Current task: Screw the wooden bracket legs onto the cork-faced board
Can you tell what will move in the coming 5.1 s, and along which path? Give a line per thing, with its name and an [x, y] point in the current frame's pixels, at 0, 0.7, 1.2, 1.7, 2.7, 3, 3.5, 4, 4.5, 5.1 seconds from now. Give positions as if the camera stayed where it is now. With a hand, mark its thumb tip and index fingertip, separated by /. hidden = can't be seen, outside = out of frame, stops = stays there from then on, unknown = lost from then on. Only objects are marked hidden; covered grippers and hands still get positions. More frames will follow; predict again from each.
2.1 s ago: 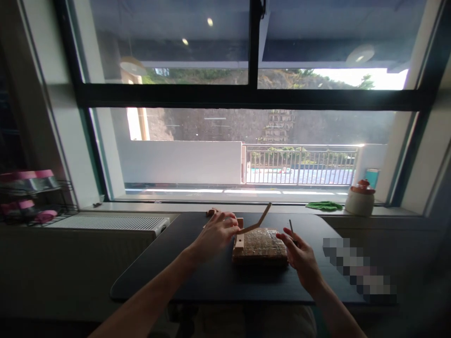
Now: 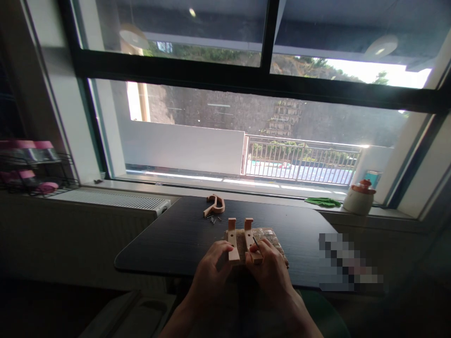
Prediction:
small metal screw: hidden hidden hidden hidden hidden hidden hidden [225, 197] [250, 229] hidden
left hand: [233, 259]/[235, 252] [230, 260]/[234, 251] [221, 227]/[219, 222] [239, 232]/[235, 232] [218, 222]/[216, 219] [218, 222]/[216, 218] unknown

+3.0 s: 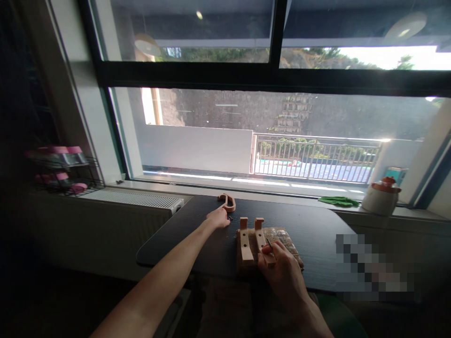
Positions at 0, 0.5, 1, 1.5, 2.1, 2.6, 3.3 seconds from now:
small metal screw: hidden hidden [236, 195] [262, 228] hidden hidden hidden
right hand: [264, 254]/[265, 256] [264, 254]/[265, 255] [264, 253]/[265, 257] [266, 254]/[265, 255] [265, 254]/[264, 254] [264, 251]/[264, 252] [270, 266]/[263, 248]

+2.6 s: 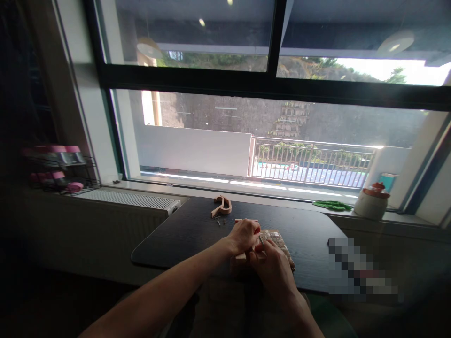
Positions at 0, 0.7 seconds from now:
black-handled screwdriver: [262, 242] [267, 251]
right hand: [257, 252]/[257, 253] [262, 267]/[256, 249]

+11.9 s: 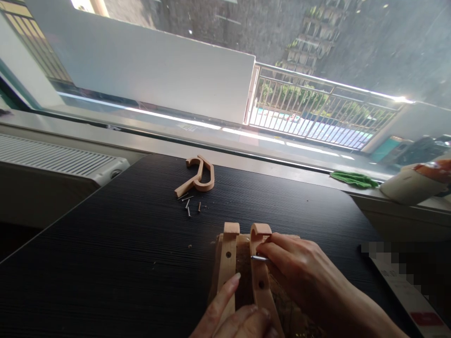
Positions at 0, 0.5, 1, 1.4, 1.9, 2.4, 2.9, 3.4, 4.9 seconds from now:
black-handled screwdriver: [264, 259] [267, 255] [265, 256] [271, 256] [274, 253] [316, 266] outside [348, 291] [324, 273]
right hand: [268, 265]/[261, 269] [269, 262]/[257, 261] [264, 260]/[257, 264] [268, 259]/[258, 258] [268, 255]/[266, 261] [304, 271]/[288, 265] outside/[268, 328] [331, 308]/[323, 291] [321, 295]/[304, 279]

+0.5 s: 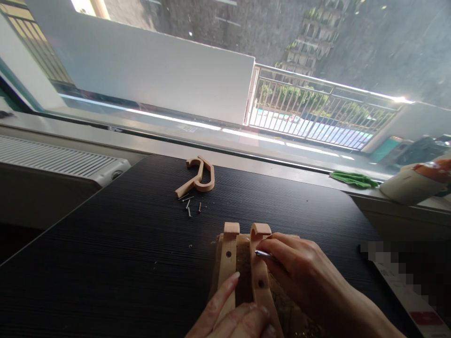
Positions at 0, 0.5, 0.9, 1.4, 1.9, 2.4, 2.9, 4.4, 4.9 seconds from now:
wooden bracket leg: [261, 281] [260, 281] [261, 284] [262, 284] [261, 283] [265, 286] [261, 272] stops
black-handled screwdriver: [266, 254] [265, 256] [271, 255] [274, 253] [315, 265] outside [347, 289] [323, 272] [317, 255]
right hand: [268, 261]/[257, 260] [264, 259]/[257, 263] [268, 258]/[258, 257] [268, 254]/[266, 260] [303, 270]/[287, 264] outside/[268, 325] [330, 306]/[322, 290] [321, 294]/[304, 278] [333, 279]/[311, 249]

